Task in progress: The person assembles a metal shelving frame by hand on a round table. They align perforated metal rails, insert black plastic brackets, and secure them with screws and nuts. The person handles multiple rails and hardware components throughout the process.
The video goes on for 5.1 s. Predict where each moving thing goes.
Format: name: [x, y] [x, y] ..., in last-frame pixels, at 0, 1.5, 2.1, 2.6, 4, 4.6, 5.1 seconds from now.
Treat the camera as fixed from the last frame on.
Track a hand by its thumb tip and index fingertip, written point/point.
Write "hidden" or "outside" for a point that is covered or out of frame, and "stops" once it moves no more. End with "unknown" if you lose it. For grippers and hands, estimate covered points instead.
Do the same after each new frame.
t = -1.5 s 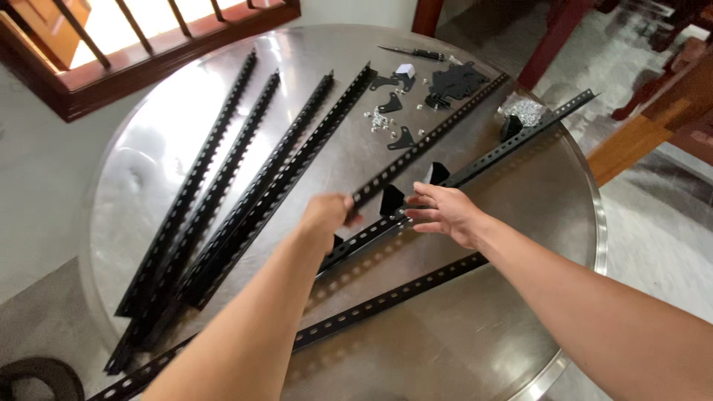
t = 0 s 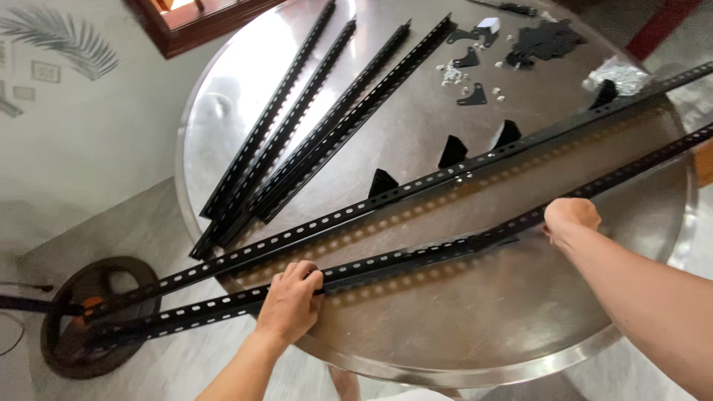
black perforated metal rail: [312, 284] [322, 274] [306, 276] [286, 275] [310, 239] stops
black perforated metal rail: [579, 196] [555, 190] [558, 191] [536, 184] [525, 155] stops
handful of small silver screws and nuts: [452, 75] [452, 75] [452, 75] [452, 75] [452, 75] [429, 67] [420, 87]
left hand: [315, 300]/[319, 286] [362, 254]/[371, 241] [365, 282]/[388, 253] [366, 271]/[371, 241] [420, 115]/[412, 92] [419, 108]/[413, 94] [407, 100]/[407, 93]
right hand: [570, 208]/[567, 212] [525, 206]/[517, 220] [520, 211]/[516, 220] [494, 203]/[513, 215] [436, 106]/[442, 87] [415, 91]/[419, 71] [424, 104]/[425, 104]

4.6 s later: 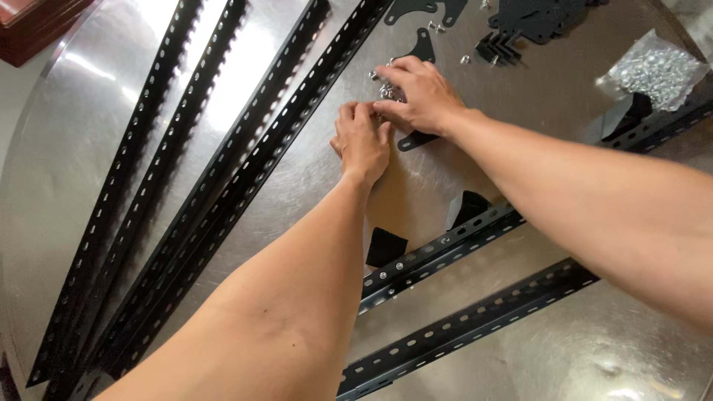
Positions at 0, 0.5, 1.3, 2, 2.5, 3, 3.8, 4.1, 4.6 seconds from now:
black perforated metal rail: [563, 278] [563, 278] [563, 278] [563, 278] [563, 278] [563, 278] [563, 278] [563, 278] [651, 309]
handful of small silver screws and nuts: [387, 92] [376, 133] [345, 206] [391, 363] outside outside outside outside outside
left hand: [388, 127]/[375, 106] [366, 123]/[364, 107] [342, 176]/[355, 168] [401, 287]/[414, 268] [450, 356]/[458, 343] [446, 371]/[469, 350] [439, 388]/[437, 386] outside/[437, 400] outside/[432, 371]
right hand: [376, 107]/[378, 69] [393, 125]/[395, 121] [461, 120]/[476, 104] [500, 269]/[494, 267] [492, 356]/[495, 349] outside/[509, 376] outside/[469, 390] [470, 379]/[477, 355] [455, 367]/[450, 339]

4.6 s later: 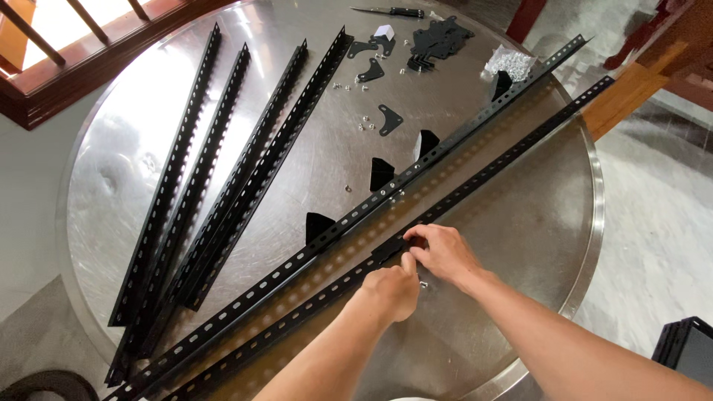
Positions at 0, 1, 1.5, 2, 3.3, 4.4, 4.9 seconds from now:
black perforated metal rail: [262, 340] [270, 328] [288, 318] [292, 316] hidden hidden hidden
black perforated metal rail: [497, 166] [498, 160] [499, 152] [504, 151] [524, 162] [492, 167] [479, 172]
left hand: [401, 289]/[401, 273] [390, 244]/[388, 238] [398, 245]/[400, 239] [400, 244]/[402, 238] [397, 249]/[397, 241] [386, 239]/[391, 233] [389, 241]/[396, 230]
right hand: [412, 249]/[407, 236] [411, 245]/[412, 229] [411, 246]/[412, 233] [413, 248]/[410, 237] [421, 258]/[424, 253] [402, 239]/[402, 237] [404, 243]/[405, 243]

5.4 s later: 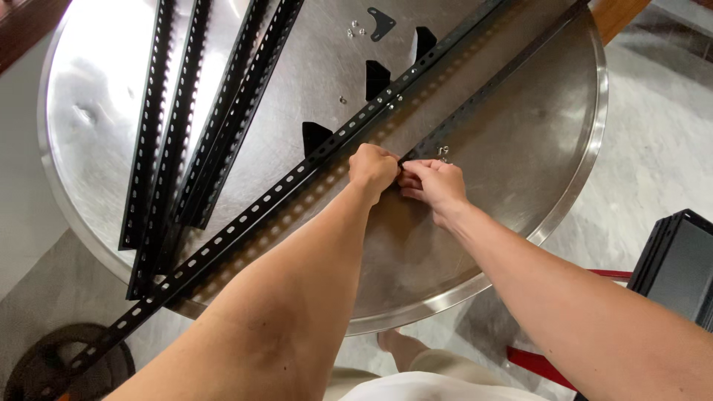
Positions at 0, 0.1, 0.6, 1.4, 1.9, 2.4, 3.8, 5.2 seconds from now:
black perforated metal rail: [485, 89] [481, 88] [470, 85] [479, 84] [492, 81] [496, 75] stops
left hand: [391, 165]/[396, 157] [389, 159]/[391, 154] [383, 164]/[381, 159] [384, 170]/[383, 161] [386, 175]/[387, 165] stops
right hand: [406, 164]/[406, 168] [410, 172]/[410, 170] [415, 183]/[420, 170] [427, 164]/[425, 164] [393, 171]/[394, 171] [392, 169]/[394, 166] [398, 175]/[390, 168] [390, 172]/[392, 167]

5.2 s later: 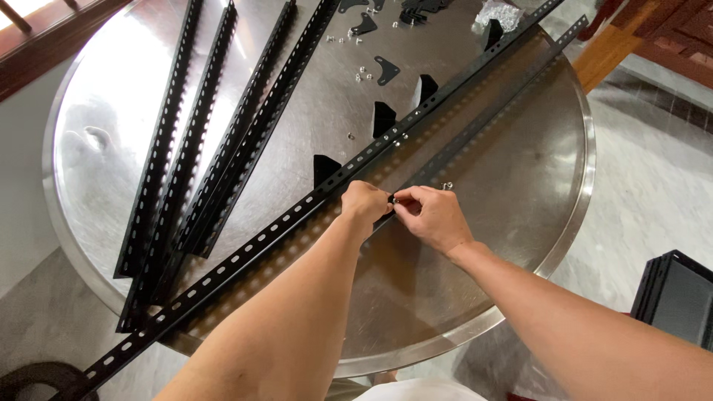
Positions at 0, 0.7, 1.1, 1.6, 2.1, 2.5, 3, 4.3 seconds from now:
black perforated metal rail: [368, 236] [366, 239] [365, 239] [366, 238] [277, 300] [275, 304] [251, 323] [245, 335]
black perforated metal rail: [488, 117] [489, 116] [488, 116] [488, 114] [474, 116] [472, 117] [467, 120] [475, 118]
left hand: [390, 204]/[389, 197] [390, 206]/[389, 198] [388, 206]/[389, 198] [391, 207]/[388, 198] [383, 209]/[390, 197] [375, 202]/[374, 198] [372, 213]/[371, 219] [378, 224]/[378, 214]
right hand: [396, 202]/[398, 197] [399, 209]/[402, 202] [405, 212]/[403, 209] [398, 206]/[397, 194] [436, 200]/[447, 184] [423, 190]/[421, 185] [382, 219]/[373, 212] [395, 211]/[391, 217]

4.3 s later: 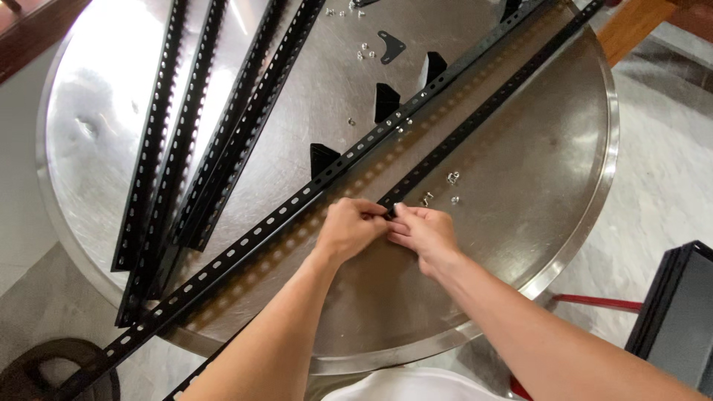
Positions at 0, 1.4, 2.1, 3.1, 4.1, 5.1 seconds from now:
black perforated metal rail: [239, 332] [255, 319] [257, 322] [257, 323] [251, 322] [260, 314]
right hand: [398, 206]/[394, 211] [404, 222]/[403, 218] [405, 216]/[404, 210] [403, 215]/[405, 209] [406, 213]/[403, 210] [415, 223]/[413, 209]

